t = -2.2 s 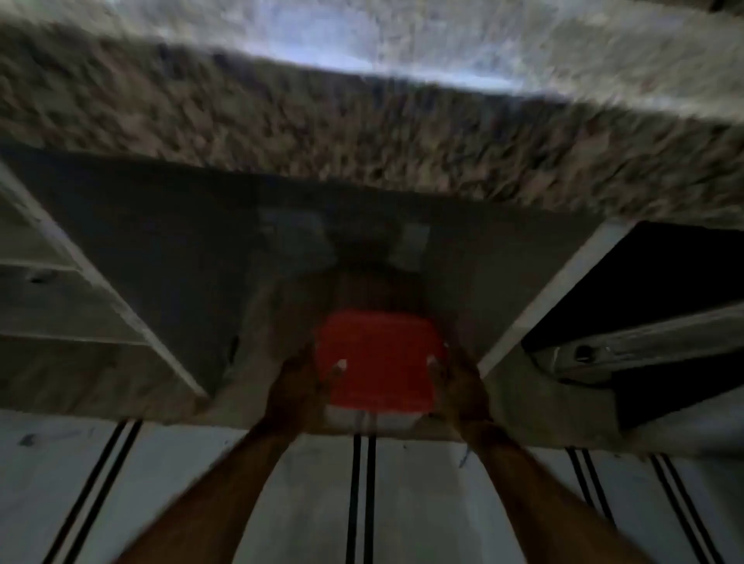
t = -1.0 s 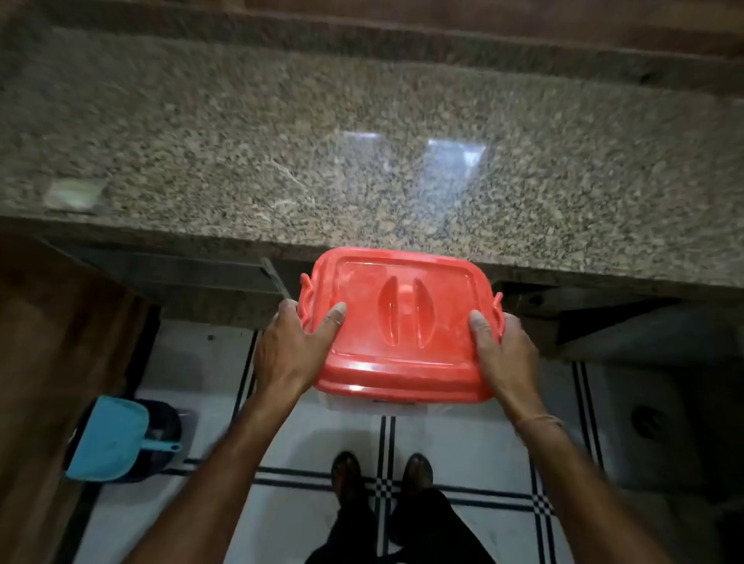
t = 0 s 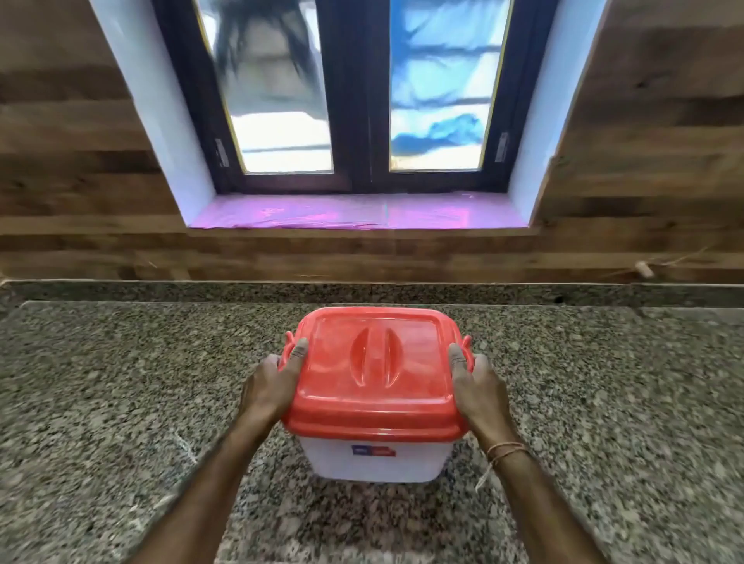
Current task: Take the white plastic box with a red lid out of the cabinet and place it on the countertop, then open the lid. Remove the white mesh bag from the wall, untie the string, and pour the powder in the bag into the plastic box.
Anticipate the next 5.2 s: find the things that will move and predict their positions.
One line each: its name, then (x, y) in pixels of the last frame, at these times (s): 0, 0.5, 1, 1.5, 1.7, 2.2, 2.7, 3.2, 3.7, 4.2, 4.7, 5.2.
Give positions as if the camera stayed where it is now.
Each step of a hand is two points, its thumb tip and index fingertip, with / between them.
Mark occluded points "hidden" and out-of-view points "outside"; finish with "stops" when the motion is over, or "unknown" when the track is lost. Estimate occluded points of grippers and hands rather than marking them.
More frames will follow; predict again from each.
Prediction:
translucent white plastic box: (377, 424) (362, 408) (344, 388) stops
red plastic lid: (377, 369) (363, 366) (350, 359) (340, 347) (342, 350) (393, 320) (564, 395) (510, 425) (518, 422) (519, 389) stops
left hand: (304, 338)/(297, 375) (267, 336)/(286, 365) (265, 316)/(271, 316) (276, 308)/(256, 302) (278, 311)/(256, 301) (328, 281)/(305, 264) (506, 358)/(455, 312) (528, 365)/(467, 319) (517, 361)/(472, 316) (215, 362)/(173, 321) outside outside
right hand: (455, 341)/(458, 366) (465, 346)/(444, 362) (436, 330)/(429, 334) (408, 322)/(425, 321) (407, 327)/(421, 332) (454, 317)/(474, 311) (620, 394)/(624, 397) (562, 426)/(588, 419) (560, 406)/(582, 395) (283, 309)/(287, 292) outside outside

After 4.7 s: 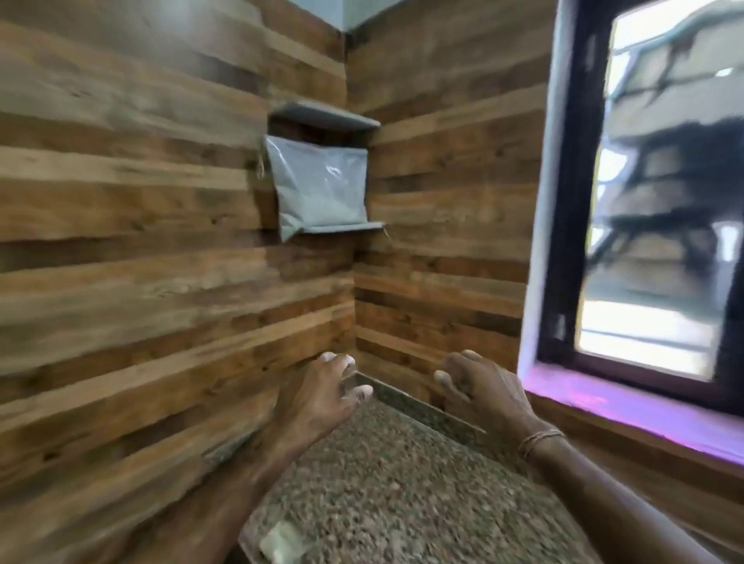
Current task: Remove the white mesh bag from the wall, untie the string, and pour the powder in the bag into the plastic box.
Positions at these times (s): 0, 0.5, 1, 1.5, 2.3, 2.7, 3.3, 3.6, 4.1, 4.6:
white mesh zipper bag: (320, 186) (320, 186) (322, 202) (328, 202) (446, 313) (493, 518) outside outside outside outside
left hand: (376, 388)/(354, 369) (298, 202)/(284, 194) (298, 146)/(285, 131) (293, 146)/(284, 143) (399, 232)/(379, 244) (467, 442)/(437, 440) (398, 533)/(363, 543) (392, 506)/(374, 515) (383, 554)/(377, 553) (402, 562)/(395, 543)
right hand: (438, 372)/(449, 379) (358, 206)/(362, 211) (323, 152)/(319, 133) (337, 153)/(333, 149) (476, 234)/(492, 241) (558, 449)/(558, 451) (515, 535)/(514, 542) (361, 549)/(370, 546) (379, 530)/(380, 540) (474, 521)/(483, 547)

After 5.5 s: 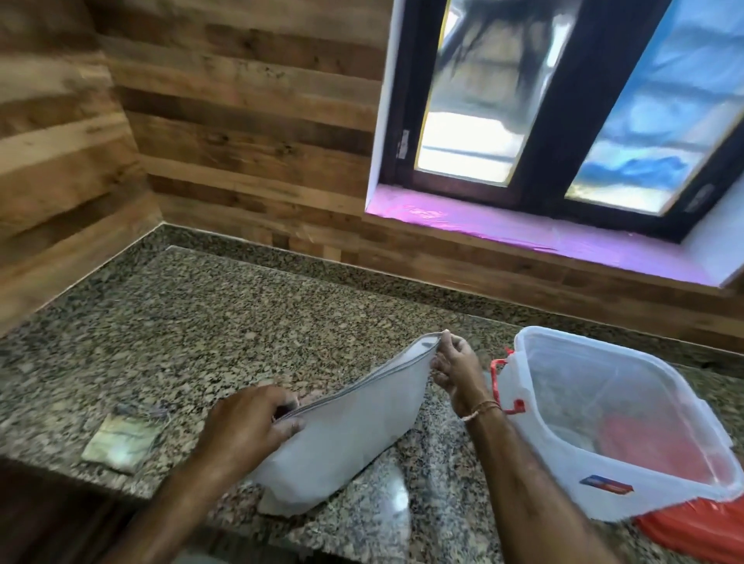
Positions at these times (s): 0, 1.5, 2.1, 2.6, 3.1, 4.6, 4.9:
white mesh zipper bag: (349, 433) (346, 430) (338, 432) (336, 451) (343, 451) (404, 324) (595, 304)
left hand: (309, 416)/(297, 410) (246, 434)/(235, 438) (219, 412)/(230, 435) (231, 463)/(239, 441) (241, 410)/(273, 462) (351, 293)/(360, 305) (569, 275)/(521, 277)
right hand: (440, 331)/(434, 338) (428, 381)/(428, 393) (439, 371)/(426, 392) (433, 413)/(420, 405) (395, 393)/(426, 416) (475, 295)/(471, 292) (671, 274)/(655, 266)

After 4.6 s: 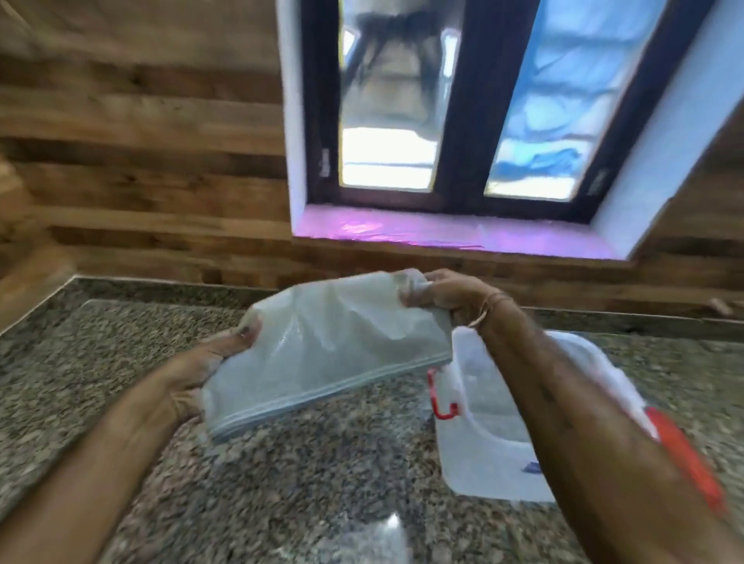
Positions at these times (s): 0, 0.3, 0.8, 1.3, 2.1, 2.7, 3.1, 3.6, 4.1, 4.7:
white mesh zipper bag: (331, 347) (507, 298) (559, 352) (547, 359) (568, 370) (564, 374) (576, 378) (574, 381) (565, 374) (575, 366)
left hand: (266, 325)/(283, 335) (467, 278)/(438, 282) (527, 358)/(500, 338) (500, 341)/(487, 316) (494, 346)/(484, 337) (489, 352)/(491, 343) (500, 360)/(500, 359) (627, 316)/(607, 315) (571, 301)/(572, 313) (593, 284)/(589, 286)
right hand: (400, 304)/(397, 303) (572, 259)/(559, 253) (624, 325)/(592, 320) (613, 321)/(586, 329) (634, 313)/(621, 315) (626, 325)/(628, 327) (648, 320)/(650, 328) (630, 296)/(632, 305) (623, 358)/(624, 358) (634, 339)/(631, 344)

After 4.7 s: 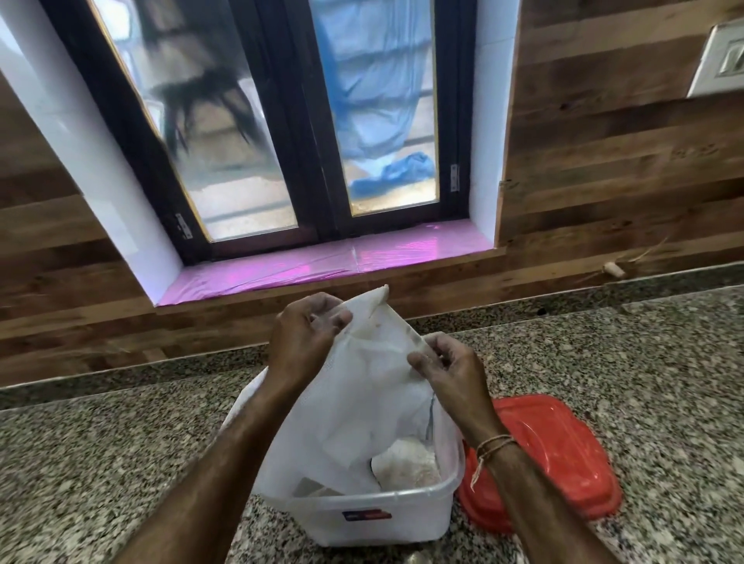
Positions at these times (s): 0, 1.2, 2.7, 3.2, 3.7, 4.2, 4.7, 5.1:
white mesh zipper bag: (343, 401) (346, 405) (343, 388) (347, 413) (350, 385) (358, 388) (349, 393) (347, 399)
left hand: (348, 310)/(348, 312) (397, 315)/(391, 316) (291, 349)/(278, 356) (338, 351)/(325, 347) (300, 427)/(297, 390) (310, 442)/(308, 423) (299, 444)/(294, 445) (302, 437)/(289, 439)
right hand: (408, 355)/(414, 359) (403, 336)/(405, 336) (408, 393)/(411, 388) (347, 361)/(357, 349) (378, 323)/(388, 327) (379, 319)/(390, 325) (381, 315)/(391, 323) (339, 341)/(339, 328)

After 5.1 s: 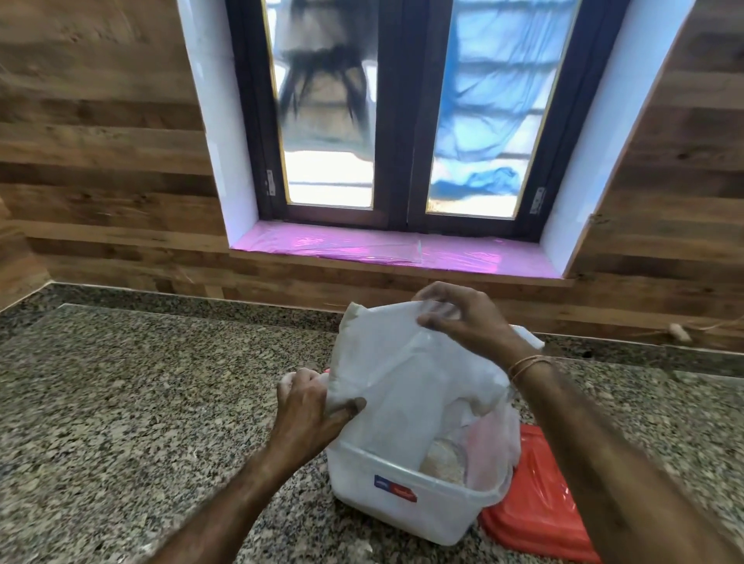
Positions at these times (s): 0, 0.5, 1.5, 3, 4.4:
white mesh zipper bag: (413, 374) (404, 371) (410, 369) (412, 362) (414, 348)
left hand: (369, 395)/(346, 396) (377, 387)/(375, 376) (366, 366)/(379, 386) (324, 318)/(331, 313) (348, 372)/(342, 355)
right hand: (418, 320)/(420, 309) (420, 302)/(433, 306) (416, 304)/(428, 308) (502, 331)/(501, 329) (489, 372)/(484, 356)

